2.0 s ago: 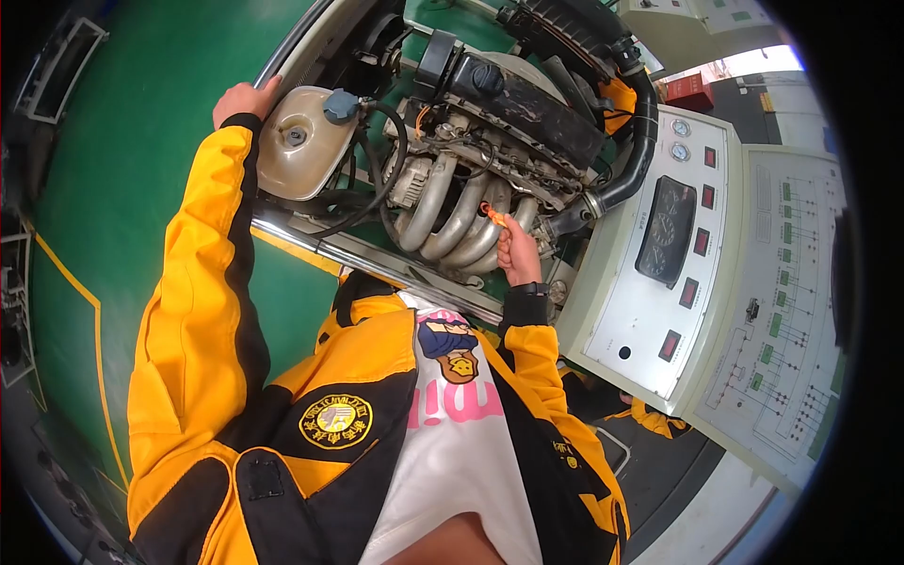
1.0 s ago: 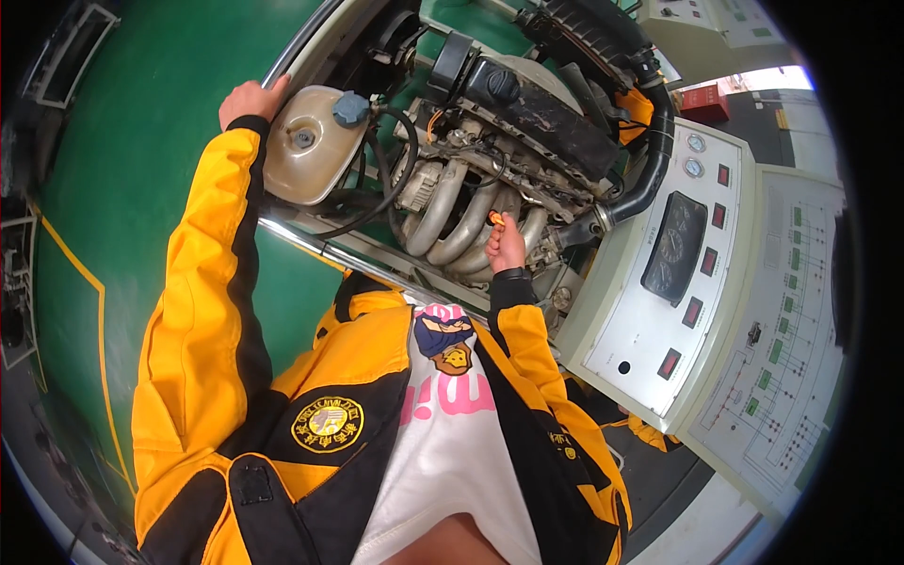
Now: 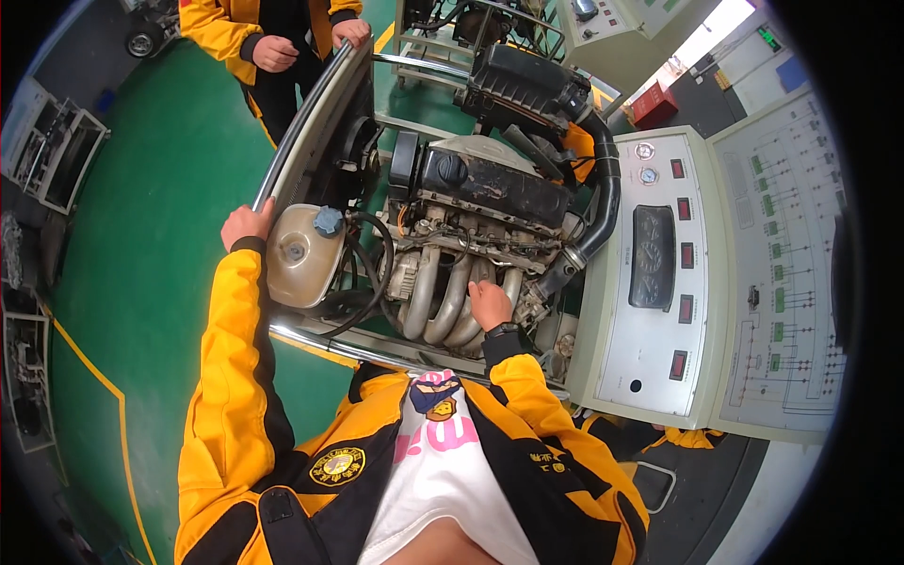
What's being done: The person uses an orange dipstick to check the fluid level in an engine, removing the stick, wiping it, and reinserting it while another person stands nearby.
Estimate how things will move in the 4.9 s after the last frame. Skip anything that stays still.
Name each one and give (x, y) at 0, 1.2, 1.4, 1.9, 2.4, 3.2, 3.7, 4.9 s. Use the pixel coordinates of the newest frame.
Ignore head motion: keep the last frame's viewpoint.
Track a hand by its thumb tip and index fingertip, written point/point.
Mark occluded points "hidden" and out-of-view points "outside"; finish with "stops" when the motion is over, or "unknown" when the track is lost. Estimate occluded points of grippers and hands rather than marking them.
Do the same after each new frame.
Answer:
left hand: (271, 198)/(249, 216) (273, 197)/(249, 216) (272, 198)/(249, 216) (272, 203)/(246, 196) (265, 207)/(253, 202) (262, 205)/(242, 195) (293, 300)/(266, 286) (354, 310)/(341, 318)

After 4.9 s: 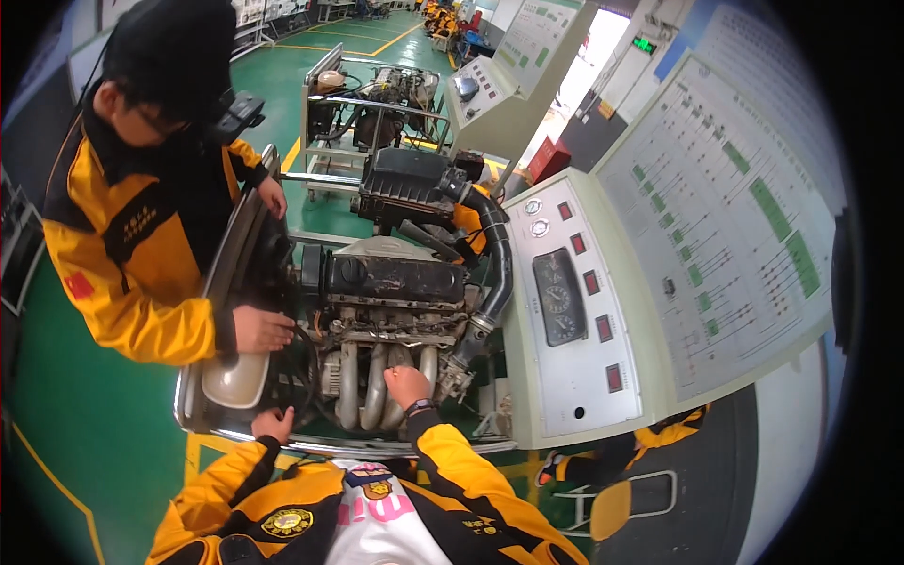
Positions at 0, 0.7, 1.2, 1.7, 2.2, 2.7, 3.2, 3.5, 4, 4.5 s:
left hand: (292, 410)/(282, 420) (274, 419)/(266, 425) stops
right hand: (389, 370)/(395, 378) (388, 375)/(393, 382) (406, 365)/(416, 377) (397, 362)/(406, 374) (405, 359)/(414, 368) (397, 367)/(407, 380) (394, 365)/(403, 374) (400, 367)/(411, 378) (393, 367)/(399, 379) (387, 366)/(392, 374)

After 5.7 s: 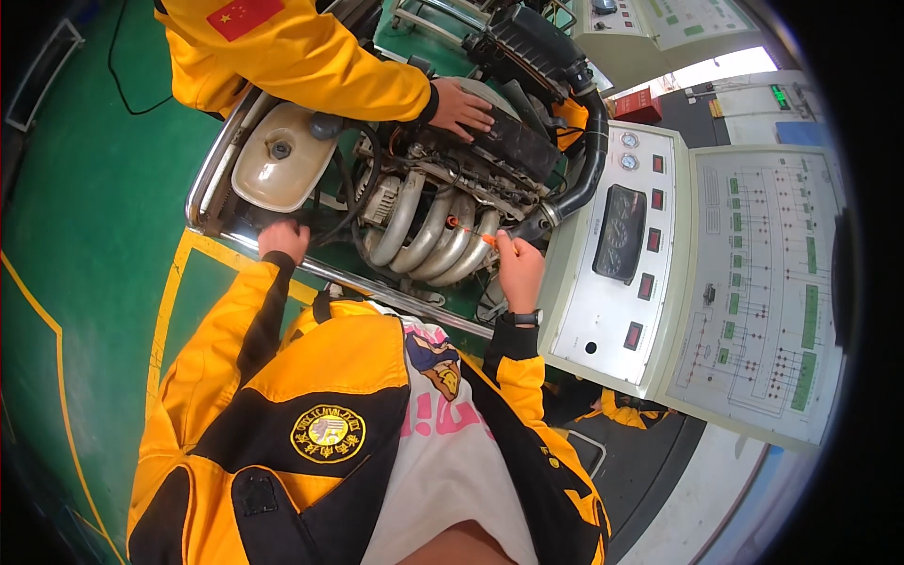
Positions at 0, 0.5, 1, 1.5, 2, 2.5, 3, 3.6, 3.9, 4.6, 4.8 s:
orange-handled oil dipstick: (490, 240) (554, 261) (591, 278) (642, 302) (681, 316) (698, 408) (645, 429) (628, 414) (607, 392) (592, 389) (590, 386)
right hand: (504, 233)/(513, 260) (579, 256)/(575, 286) (630, 277)/(621, 309) (693, 302)/(673, 321) (731, 317)/(712, 335) (717, 410)/(699, 423) (658, 431)/(647, 434) (641, 418)/(630, 419) (626, 398)/(613, 415) (613, 394)/(602, 411) (611, 390)/(600, 407)

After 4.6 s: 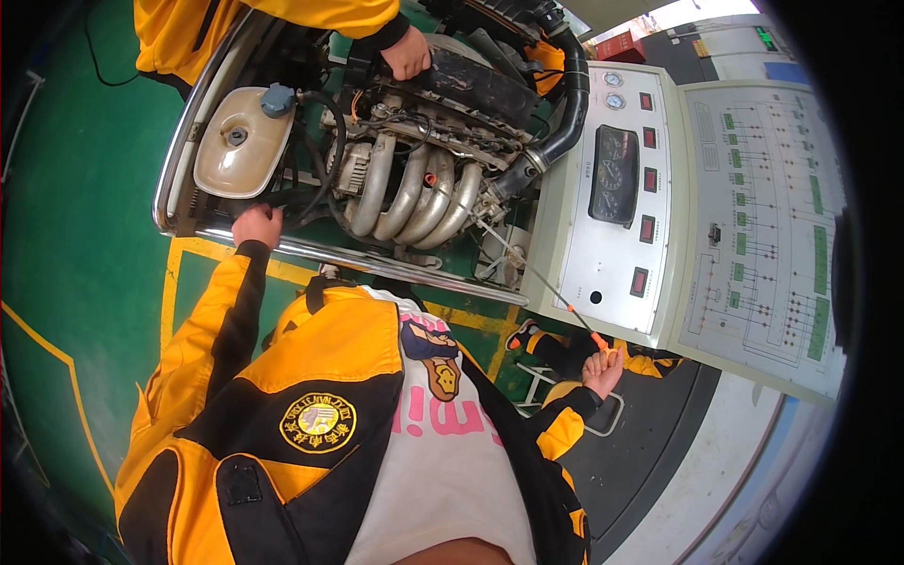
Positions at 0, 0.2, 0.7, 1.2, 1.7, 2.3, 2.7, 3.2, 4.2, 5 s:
orange-handled oil dipstick: (600, 342) (598, 338) (615, 316) (559, 204) (455, 184) (436, 184) hidden hidden (437, 181) (437, 182)
left hand: (276, 208)/(268, 213) (276, 208)/(268, 214) (275, 208)/(268, 215) (275, 209)/(269, 215) (278, 210)/(270, 216) (278, 213)/(271, 220) (279, 214)/(273, 222) (282, 211)/(275, 217) (282, 209)/(274, 215) (236, 218)/(236, 241)
right hand: (623, 346)/(613, 364) (621, 342)/(611, 360) (647, 325)/(635, 344) (602, 201)/(585, 221) (462, 178)/(479, 194) (443, 181)/(444, 191) (432, 180)/(439, 191) (435, 176)/(443, 187) (440, 170)/(446, 192) (438, 173)/(438, 182)

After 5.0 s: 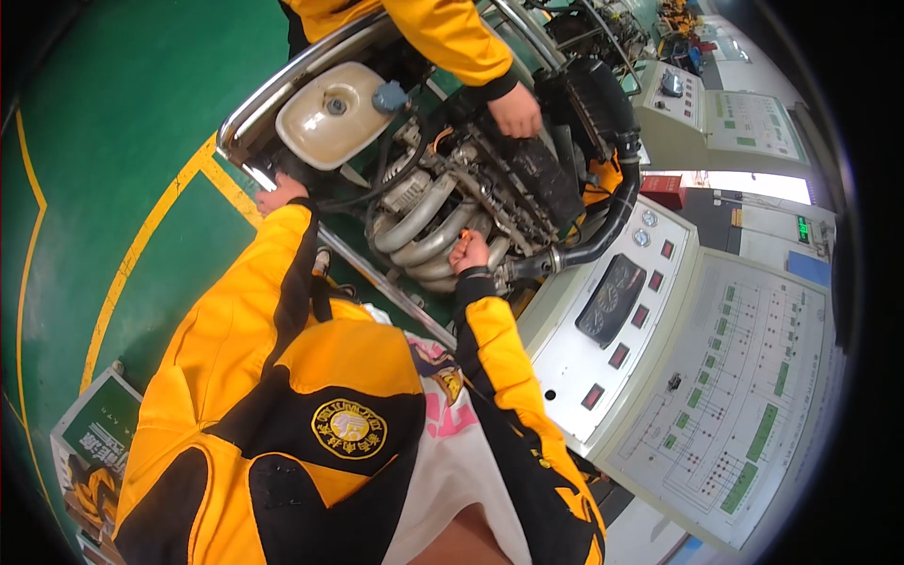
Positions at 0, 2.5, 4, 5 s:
orange-handled oil dipstick: (465, 236) (451, 227) (479, 244) (589, 327)
left hand: (276, 175)/(263, 196) (280, 198)/(273, 195) (282, 191)/(278, 196) (299, 198)/(288, 194)
right hand: (469, 228)/(467, 236) (460, 230)/(466, 236) (488, 250)/(494, 273) (631, 338)/(604, 349)

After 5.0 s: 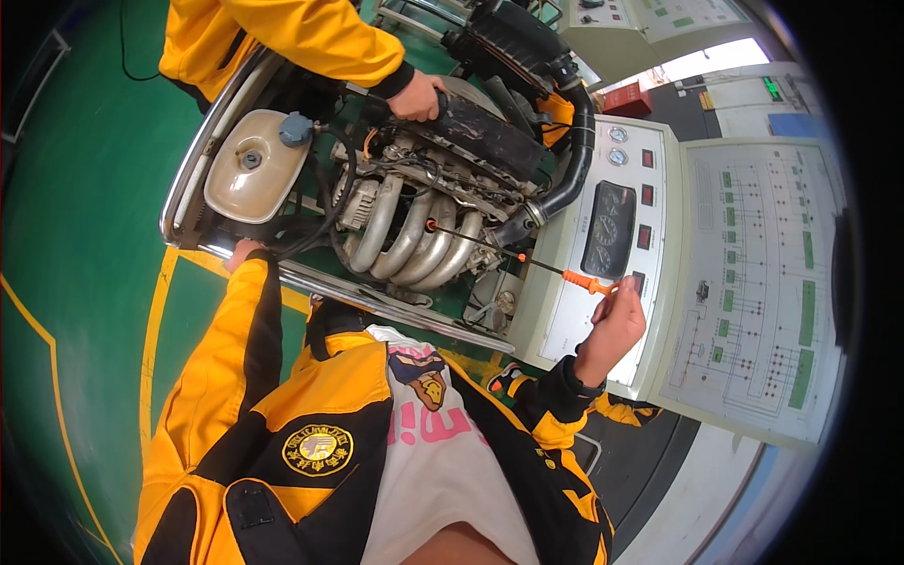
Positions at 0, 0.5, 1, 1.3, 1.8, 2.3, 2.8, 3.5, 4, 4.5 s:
orange-handled oil dipstick: (582, 281) (598, 318) (611, 349) (616, 360) (622, 372) (624, 375) (627, 377) (630, 373) (628, 366) (626, 359)
left hand: (266, 250)/(256, 249) (268, 258)/(253, 252) (424, 120)/(426, 118) (416, 111)/(419, 107) (429, 117)/(432, 118) (446, 119)/(454, 131) (432, 126)/(440, 138) (275, 236)/(273, 232) (280, 232)/(275, 234) (391, 129)/(398, 137)
right hand: (632, 278)/(606, 299) (639, 327)/(624, 346) (647, 357)/(634, 376) (651, 369)/(636, 387) (656, 380)/(641, 397) (656, 381)/(640, 397) (657, 385)/(644, 401) (663, 385)/(646, 402) unknown

